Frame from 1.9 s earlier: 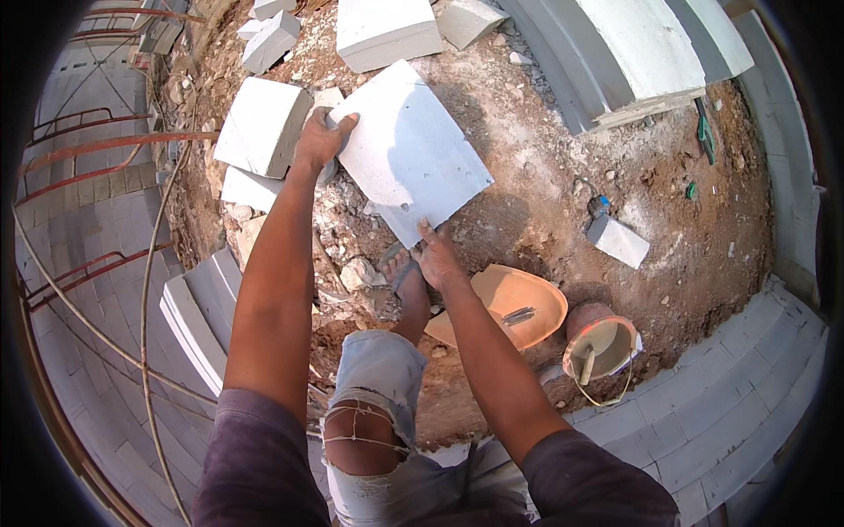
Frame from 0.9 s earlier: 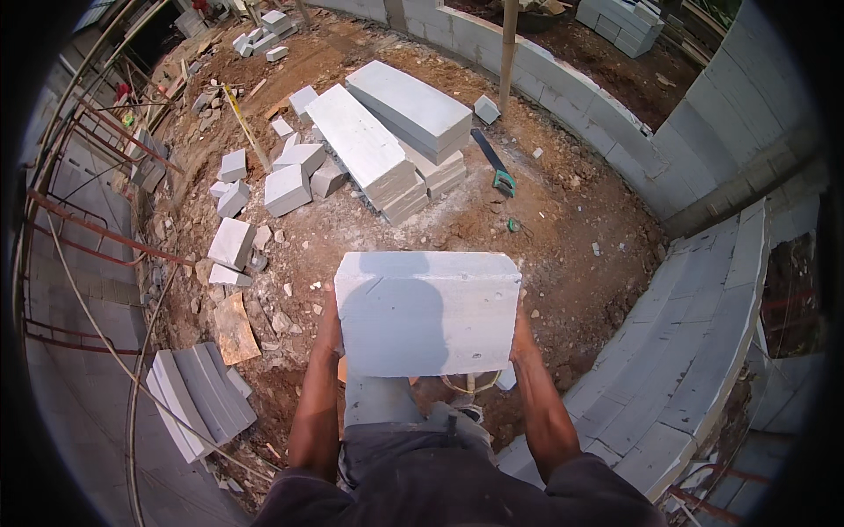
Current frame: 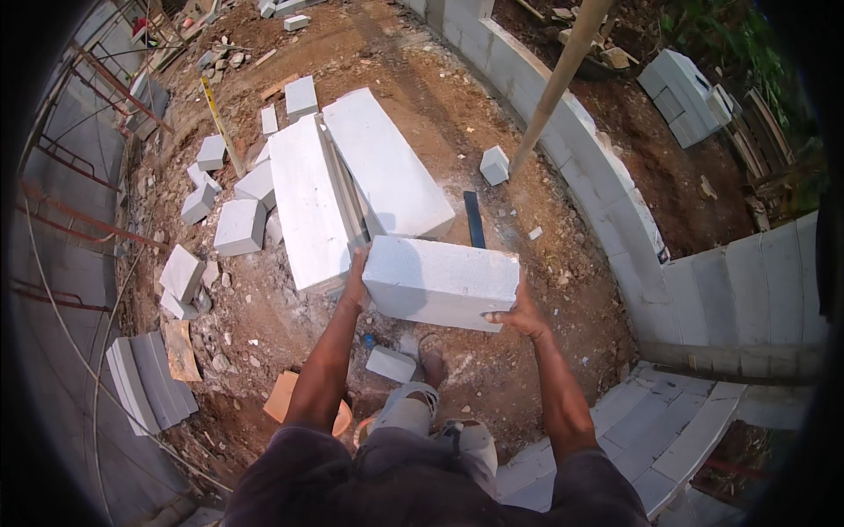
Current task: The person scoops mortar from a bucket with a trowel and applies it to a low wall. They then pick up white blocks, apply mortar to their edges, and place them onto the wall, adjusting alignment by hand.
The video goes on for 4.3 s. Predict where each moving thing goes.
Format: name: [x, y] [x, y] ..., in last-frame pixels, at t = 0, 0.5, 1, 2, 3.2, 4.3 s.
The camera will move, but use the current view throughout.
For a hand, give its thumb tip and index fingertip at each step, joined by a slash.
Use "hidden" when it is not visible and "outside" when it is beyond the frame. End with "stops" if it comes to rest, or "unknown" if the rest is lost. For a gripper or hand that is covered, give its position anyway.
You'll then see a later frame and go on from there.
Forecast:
short white concrete block: [440, 282] [406, 182] [427, 174] [423, 169] [432, 179] [429, 178]
hand saw with teal handle: [473, 220] [473, 220] [476, 242] [504, 205] [482, 176] [478, 186]
left hand: [356, 247]/[383, 244] [343, 174]/[341, 181] [415, 155]/[391, 139] [418, 151]/[401, 151] [414, 157]/[400, 165] [420, 159]/[406, 165]
right hand: [486, 319]/[508, 264] [451, 196]/[450, 146] [469, 295]/[474, 284] [539, 265]/[545, 254] [491, 217]/[495, 213] [500, 226]/[499, 218]

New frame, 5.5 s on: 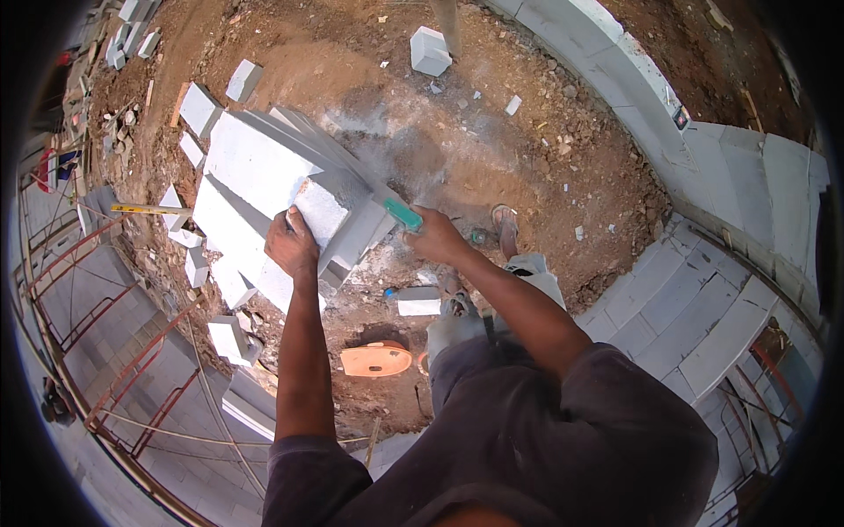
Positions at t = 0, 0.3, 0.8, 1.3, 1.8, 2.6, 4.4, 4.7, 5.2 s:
short white concrete block: [334, 215] [330, 213] [329, 214] [326, 218] [328, 218] [322, 226] [584, 343] [552, 350] [509, 351]
hand saw with teal handle: [380, 195] [382, 204] [383, 215] [368, 217] [352, 174] [444, 153] hidden hidden hidden
left hand: [294, 209]/[289, 215] [293, 206]/[289, 215] [298, 211]/[295, 218] [303, 206]/[298, 213] [304, 208]/[297, 213] [304, 204]/[268, 189] [585, 348]/[613, 341] [553, 351]/[580, 350] [507, 349]/[532, 354]
right hand: [407, 244]/[408, 223] [408, 247]/[411, 226] [423, 263]/[427, 241] [420, 273]/[420, 253] [392, 214]/[396, 204] [517, 282]/[529, 268] [447, 378]/[440, 376] [449, 369]/[443, 372] [448, 371]/[446, 370]

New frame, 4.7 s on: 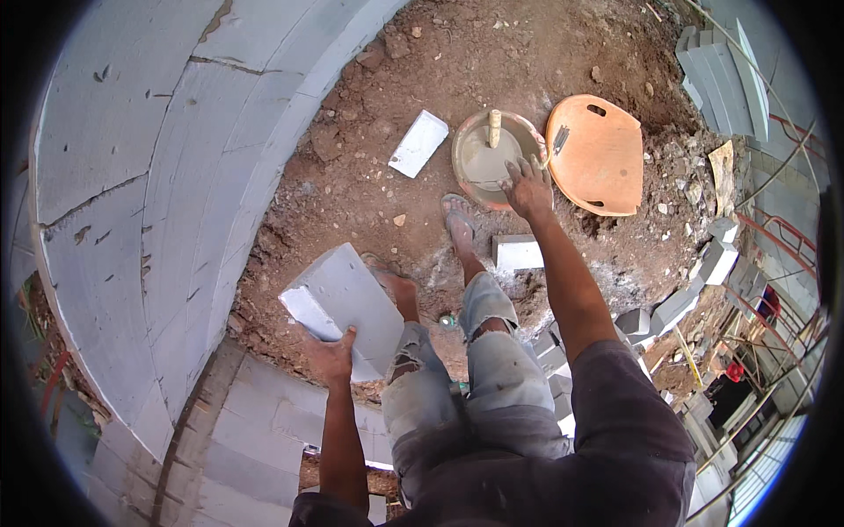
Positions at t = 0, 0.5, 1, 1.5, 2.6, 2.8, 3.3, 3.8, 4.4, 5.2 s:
short white concrete block: [346, 308] [408, 262] [404, 256] [435, 235] [423, 220] [444, 207] [507, 211] [514, 208] [471, 216] hidden
mortar trowel: [494, 132] [494, 132] [508, 142] [500, 154] [496, 173] [521, 167] [573, 213] [646, 177] hidden hidden
left hand: [353, 332]/[300, 322] [424, 301]/[371, 278] [422, 293]/[371, 270] [431, 290]/[396, 248] [422, 280]/[383, 233] [433, 269]/[395, 218] [471, 275]/[437, 200] [464, 289]/[400, 199] [416, 364]/[295, 278] unknown
right hand: [507, 189]/[514, 167] [501, 155]/[501, 146] [505, 151]/[506, 146] [503, 154]/[502, 147] [520, 202]/[518, 192] [553, 210]/[552, 194] [617, 241]/[626, 219] [616, 228]/[628, 215] [526, 203]/[510, 171] unknown

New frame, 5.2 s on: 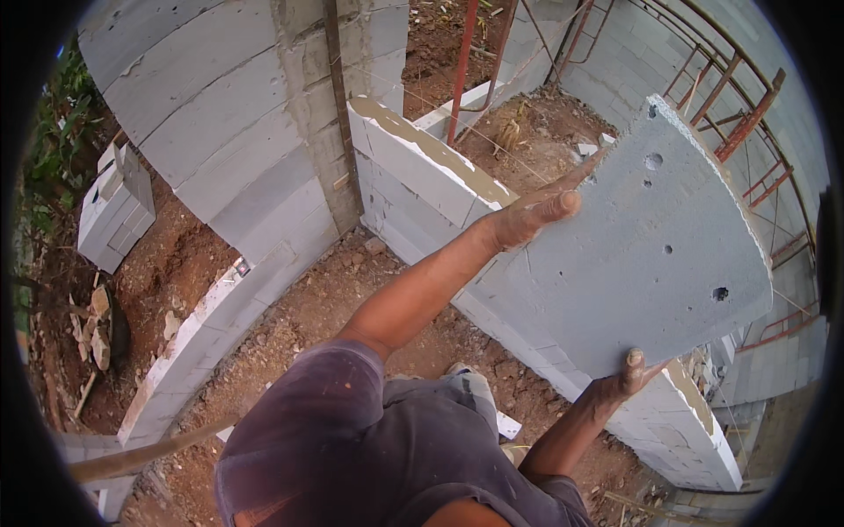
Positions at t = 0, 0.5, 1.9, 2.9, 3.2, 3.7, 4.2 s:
short white concrete block: [646, 244] [575, 73] [383, 90] [395, 97] [396, 99] [395, 98] [387, 79]
left hand: [559, 222]/[581, 191] [399, 267]/[393, 259] [320, 277]/[321, 285] [402, 143]/[383, 146] [412, 138]/[389, 144] [409, 140]/[388, 145] [389, 59]/[392, 49]
right hand: [631, 354]/[676, 323] [595, 117]/[640, 97] [391, 87]/[395, 65] [394, 77]/[395, 63] [397, 73]/[397, 64] [392, 70]/[401, 62] [433, 126]/[435, 129]

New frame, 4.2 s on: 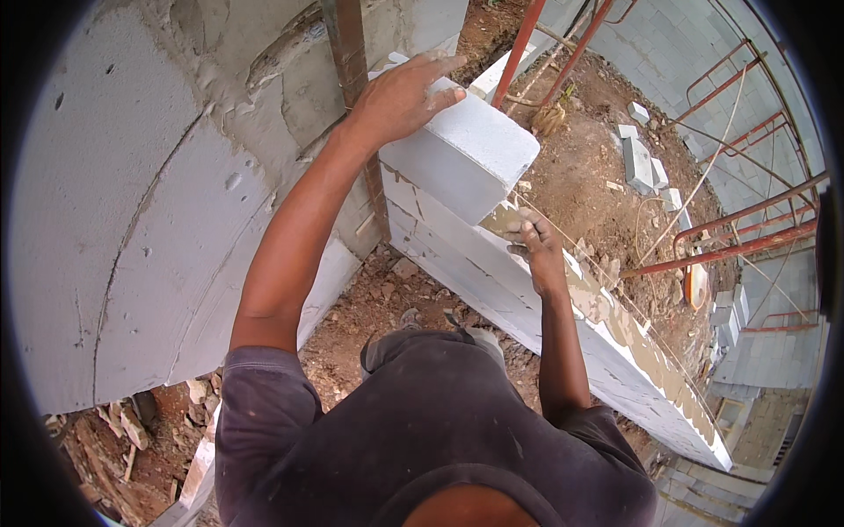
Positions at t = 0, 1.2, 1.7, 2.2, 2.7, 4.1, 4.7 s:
left hand: [461, 100]/[454, 63] [452, 121]/[446, 82] [459, 119]/[452, 79] unknown
right hand: [530, 225]/[524, 214] [519, 178]/[517, 168] [573, 28]/[531, 79] [472, 103]/[472, 149] [463, 237]/[509, 181] [556, 168]/[551, 138] [491, 361]/[498, 351]

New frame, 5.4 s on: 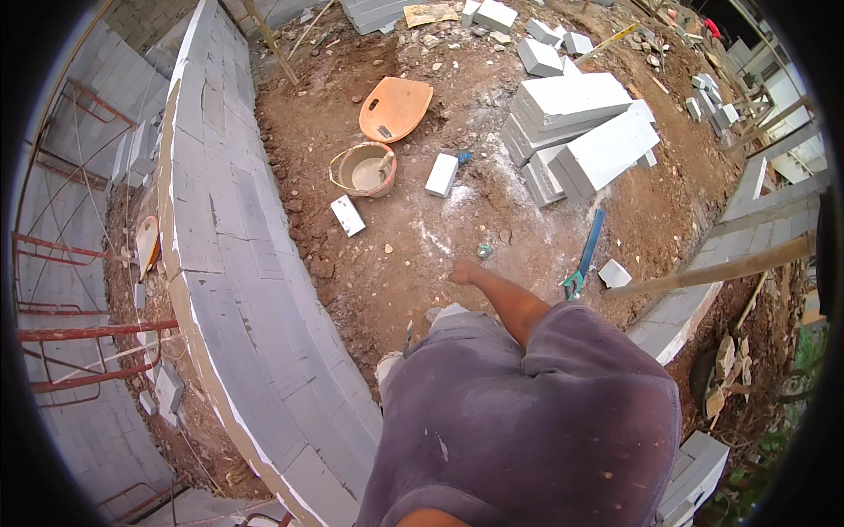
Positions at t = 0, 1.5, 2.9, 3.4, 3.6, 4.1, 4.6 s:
long white concrete block: [607, 153] [617, 123] [387, 151] [299, 171] [297, 164] [309, 183] [290, 168]
left hand: [385, 424]/[381, 422] [570, 136]/[561, 145] [396, 210]/[418, 225] [297, 227]/[319, 233] [286, 234]/[300, 248] [283, 190]/[272, 210] [274, 173]/[255, 188]
right hand: [450, 280]/[457, 275] [617, 199]/[602, 193] [467, 197]/[459, 218] [349, 192]/[353, 210] [350, 188]/[361, 210] [392, 170]/[392, 167] [388, 154]/[384, 154]

